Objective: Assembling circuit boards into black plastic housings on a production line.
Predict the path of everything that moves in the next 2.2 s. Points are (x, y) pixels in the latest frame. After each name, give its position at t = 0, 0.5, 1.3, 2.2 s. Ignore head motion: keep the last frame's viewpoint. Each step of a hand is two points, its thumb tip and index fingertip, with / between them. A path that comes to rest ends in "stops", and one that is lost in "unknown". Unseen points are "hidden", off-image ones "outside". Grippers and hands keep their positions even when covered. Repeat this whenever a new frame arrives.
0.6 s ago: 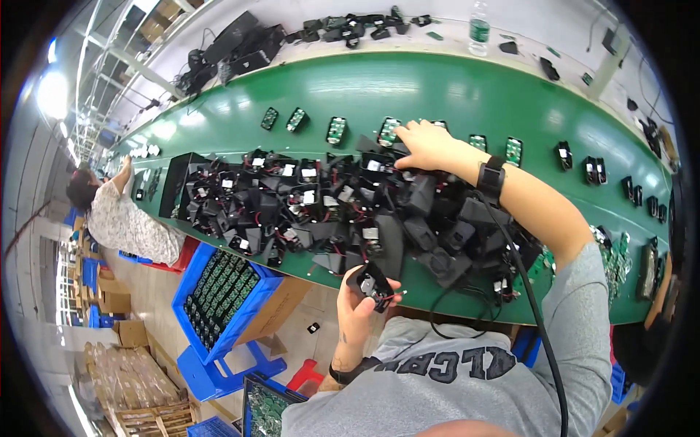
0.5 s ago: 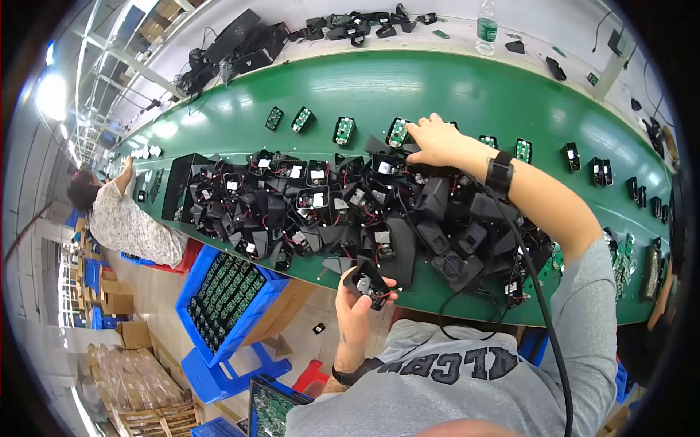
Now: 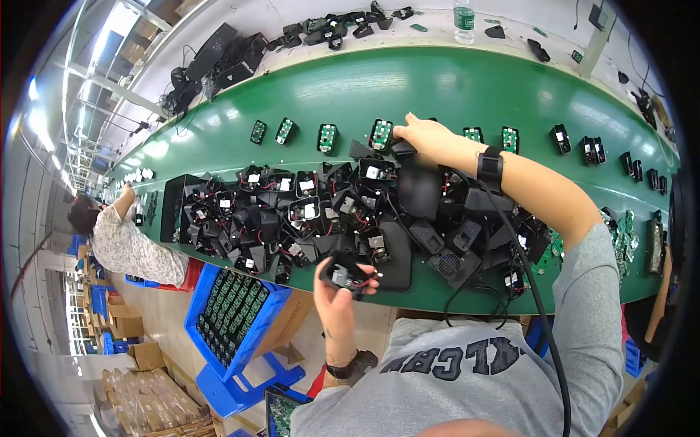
black plastic housing with wires: (346, 274) (285, 235) hidden (275, 188)
black plastic housing: (405, 150) (530, 148) hidden hidden
left hand: (345, 290)/(332, 257) (294, 252)/(270, 199) (359, 143)/(331, 130) (296, 187)/(264, 184)
right hand: (416, 147)/(395, 138) (541, 174)/(534, 142) (514, 174)/(508, 153) (370, 169)/(366, 156)

